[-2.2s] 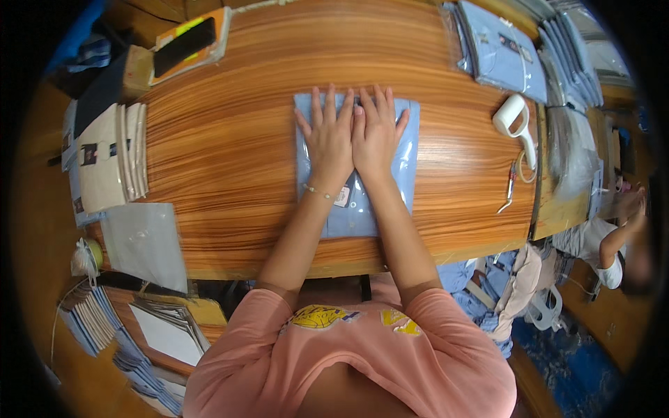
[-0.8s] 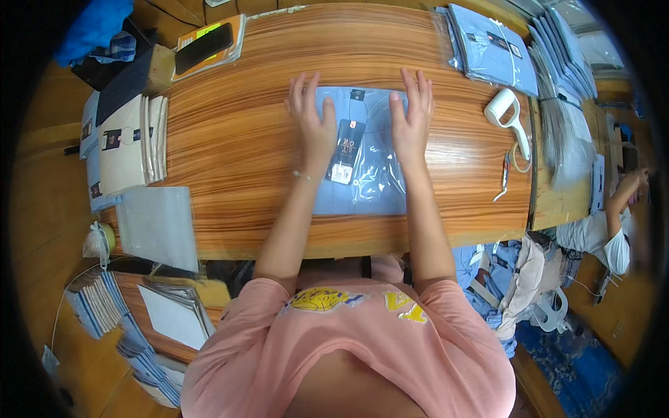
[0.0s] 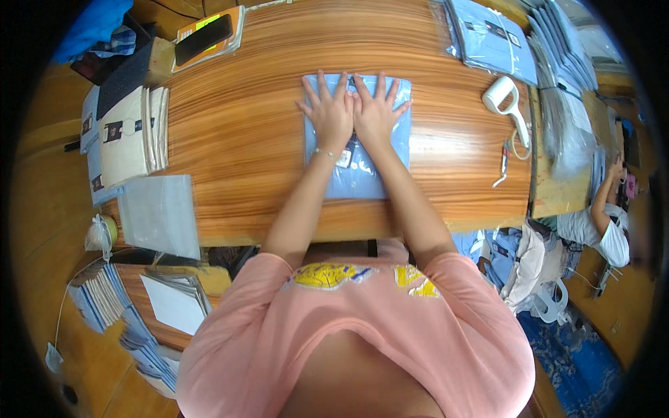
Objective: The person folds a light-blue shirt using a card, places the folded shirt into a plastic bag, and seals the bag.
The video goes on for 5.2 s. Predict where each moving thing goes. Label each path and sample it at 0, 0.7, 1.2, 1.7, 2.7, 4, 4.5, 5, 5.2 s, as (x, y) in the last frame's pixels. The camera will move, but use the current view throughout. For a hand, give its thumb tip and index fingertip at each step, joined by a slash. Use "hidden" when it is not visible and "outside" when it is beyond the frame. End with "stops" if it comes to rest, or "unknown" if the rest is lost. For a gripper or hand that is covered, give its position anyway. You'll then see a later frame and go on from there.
folded light-blue shirt in clear plastic bag: (358, 138) (355, 135) (330, 190) (345, 169) (63, 177) (103, 204) stops
light-blue short-sleeved shirt: (467, 243) (467, 243) (467, 243) (467, 243) (467, 243) (467, 243) (467, 243) (467, 243) (452, 250)
left hand: (353, 92)/(344, 74) (337, 93)/(331, 71) (287, 158)/(302, 152) (301, 168)/(304, 159) (69, 205)/(70, 193) (425, 227)/(430, 193) unknown
right hand: (354, 94)/(358, 75) (381, 88)/(390, 72) (377, 187)/(376, 170) (385, 162)/(377, 146) (258, 156)/(257, 127) (428, 280)/(426, 262) (510, 357)/(515, 349) (480, 293)/(479, 287) (457, 272)/(456, 271)

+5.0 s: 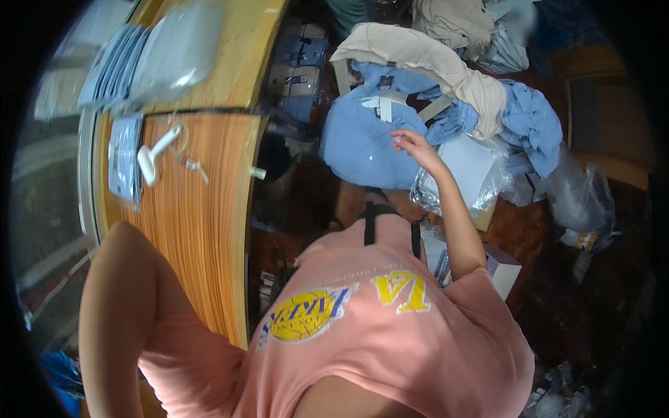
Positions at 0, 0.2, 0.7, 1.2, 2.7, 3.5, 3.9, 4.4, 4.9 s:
light-blue short-sleeved shirt: (371, 139) (375, 140) (378, 154) (377, 146) (359, 183) (256, 159) (173, 286) (117, 250) (187, 268)
right hand: (395, 142)/(392, 138) (403, 138)/(405, 138) (398, 131)/(398, 131) (412, 133)/(408, 130) (416, 167)/(414, 159) outside unknown

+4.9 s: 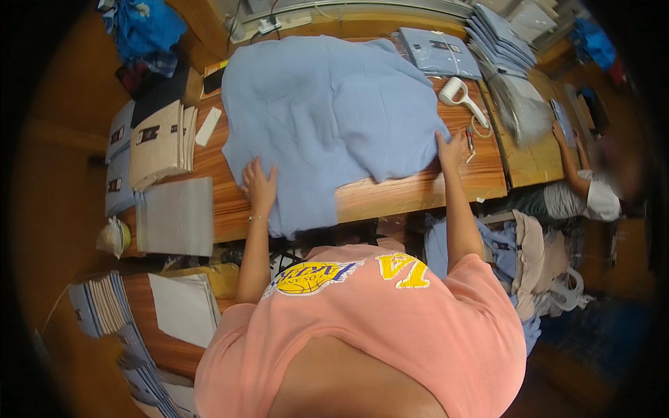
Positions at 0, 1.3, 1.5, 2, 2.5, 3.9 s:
light-blue short-sleeved shirt: (326, 120) (324, 145) (320, 138) (323, 143) (325, 144) (318, 145)
left hand: (270, 168)/(256, 155) (232, 115)/(229, 114) (218, 111)/(213, 110) (253, 136)/(233, 126) (244, 143)/(233, 145) (223, 113)/(220, 117)
right hand: (436, 133)/(449, 126) (404, 148)/(412, 131) (404, 93)/(400, 83) (397, 47)/(397, 34) (377, 96)/(382, 83) (383, 75)/(387, 65)

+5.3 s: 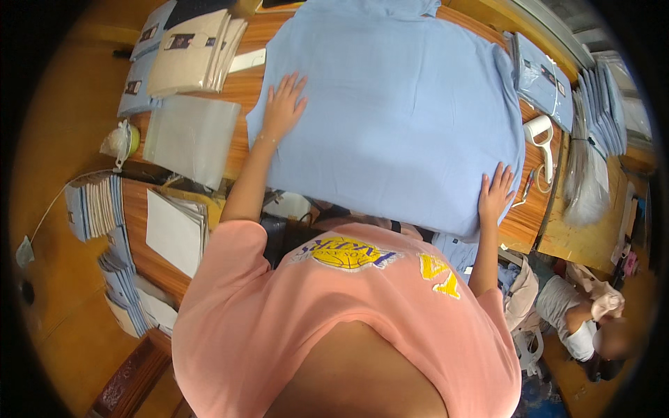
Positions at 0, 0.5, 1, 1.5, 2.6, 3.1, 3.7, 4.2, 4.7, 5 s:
light-blue short-sleeved shirt: (389, 117) (391, 110) (375, 116) stops
rectangular folding card: (175, 232) (175, 232) (175, 232) (168, 213) (330, 93) (321, 95) stops
left hand: (305, 96)/(306, 76) (297, 95)/(293, 73) (204, 129)/(188, 118) (159, 211)/(161, 211) (253, 71)/(242, 53) (306, 133)/(301, 107) (303, 132)/(298, 109) (301, 133)/(291, 111) (295, 135)/(287, 119) (301, 208)/(304, 211)
right hand: (486, 175)/(502, 164) (493, 161)/(511, 151) (502, 145)/(524, 135) (363, 136)/(354, 119) (376, 91)/(378, 78) (367, 93)/(370, 83) (364, 97)/(377, 73) (363, 96)/(370, 76) (371, 93)/(378, 72) (428, 245)/(433, 254)

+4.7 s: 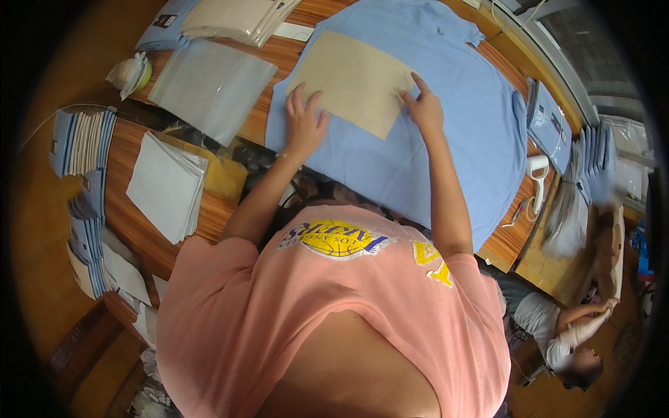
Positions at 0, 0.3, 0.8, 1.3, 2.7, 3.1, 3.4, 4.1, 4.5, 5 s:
light-blue short-sleeved shirt: (406, 120) (406, 120) (416, 124) (423, 134) (429, 109) (431, 113) (422, 126) (395, 127) (411, 121) (405, 109)
rectangular folding card: (352, 83) (315, 75) stops
left hand: (323, 113)/(321, 96) (307, 188)/(307, 193) (305, 158)/(311, 161) (280, 155)/(289, 157) (408, 80)/(409, 74) (406, 86)/(409, 80) (397, 105)/(398, 90) (302, 75)/(299, 72) (326, 84)/(317, 76) (321, 73)/(318, 66)
right hand: (404, 95)/(414, 78) (423, 247)/(425, 257) (441, 241)/(445, 235) (463, 249)/(474, 245) (515, 165)/(515, 170) (482, 174)/(496, 166) (482, 189)/(499, 182) (414, 33)/(413, 26) (387, 146)/(385, 128) (431, 25)/(431, 24)

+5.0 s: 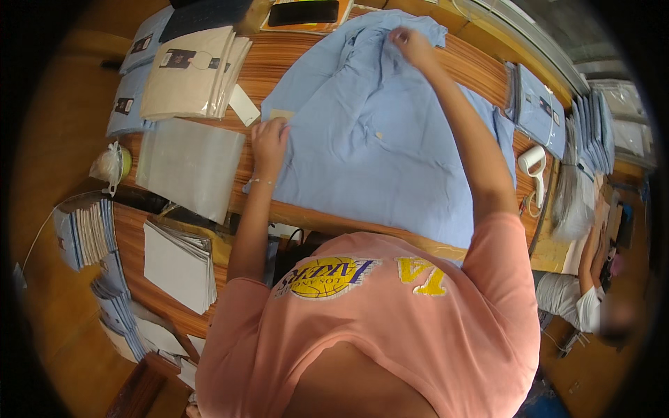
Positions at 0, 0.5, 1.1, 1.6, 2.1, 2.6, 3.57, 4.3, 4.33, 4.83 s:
light-blue short-sleeved shirt: (385, 136) (382, 149) (397, 171) (404, 154) (418, 165) (404, 186) (413, 186) (416, 193) (417, 193) (406, 186)
left hand: (289, 128)/(284, 122) (286, 146)/(326, 149) (266, 159)/(278, 157) (289, 46)/(285, 42) (314, 59)/(308, 52) (380, 195)/(389, 179) (400, 189)/(413, 176) (441, 234)/(443, 230) (441, 234)/(442, 230) (401, 253)/(399, 247)
right hand: (390, 39)/(391, 37) (448, 61)/(452, 60) (459, 210)/(457, 208) (508, 132)/(511, 127) (538, 172)/(542, 167) (506, 227)/(507, 218) (515, 184)/(519, 174) (452, 236)/(455, 229) stops

